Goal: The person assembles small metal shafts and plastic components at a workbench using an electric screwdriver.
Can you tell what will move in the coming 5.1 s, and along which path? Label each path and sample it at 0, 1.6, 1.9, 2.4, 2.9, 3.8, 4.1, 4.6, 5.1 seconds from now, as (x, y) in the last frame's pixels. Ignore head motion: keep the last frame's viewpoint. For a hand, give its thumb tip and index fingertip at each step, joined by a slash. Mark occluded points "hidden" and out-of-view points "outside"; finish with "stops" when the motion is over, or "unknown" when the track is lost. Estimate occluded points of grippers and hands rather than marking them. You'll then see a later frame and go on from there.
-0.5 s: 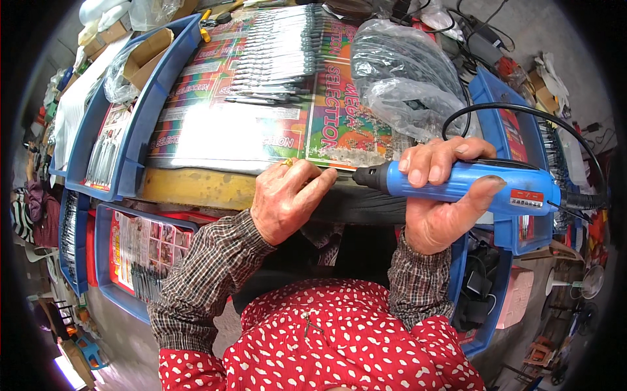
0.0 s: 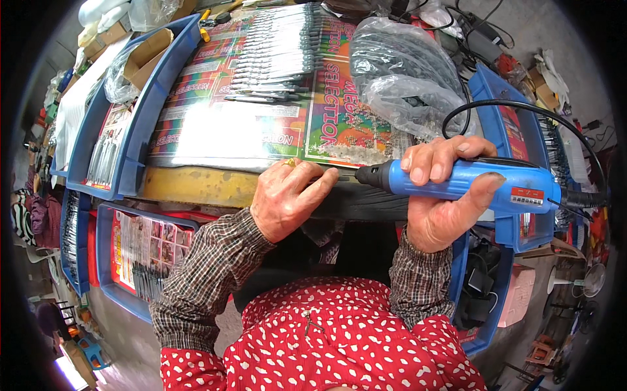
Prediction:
blue electric screwdriver: hidden (479, 208) (471, 220) (452, 237) (446, 243) (441, 243) (434, 238) (418, 229) (417, 248)
metal shaft with black plastic tip: (342, 173) (327, 185) (314, 202) (315, 218) (324, 219) (331, 213) stops
left hand: (317, 186)/(332, 173) (321, 193)/(325, 179) (314, 211)/(317, 200) (315, 223)/(319, 216) (325, 220)/(330, 223) (333, 219)/(334, 223) stops

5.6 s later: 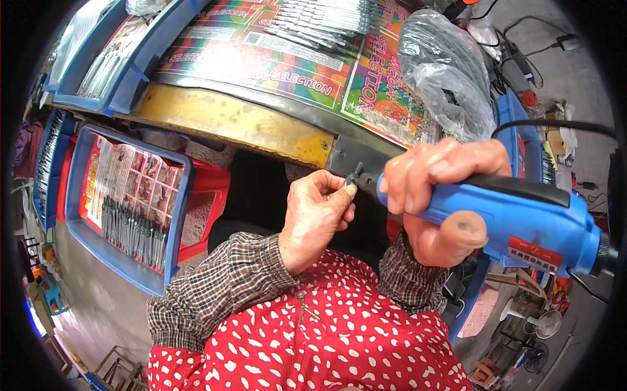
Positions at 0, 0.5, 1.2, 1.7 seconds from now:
blue electric screwdriver: (487, 213) (488, 215) (510, 227) (511, 216)
metal shaft with black plastic tip: (353, 179) (352, 177) (252, 96) (212, 63)
left hand: (355, 185)/(352, 192) (353, 183)/(351, 189) (243, 105)/(241, 97) (207, 58)/(209, 52)
right hand: (483, 256)/(447, 156) (484, 238)/(454, 156) (476, 239)/(488, 188) (483, 222)/(489, 174)

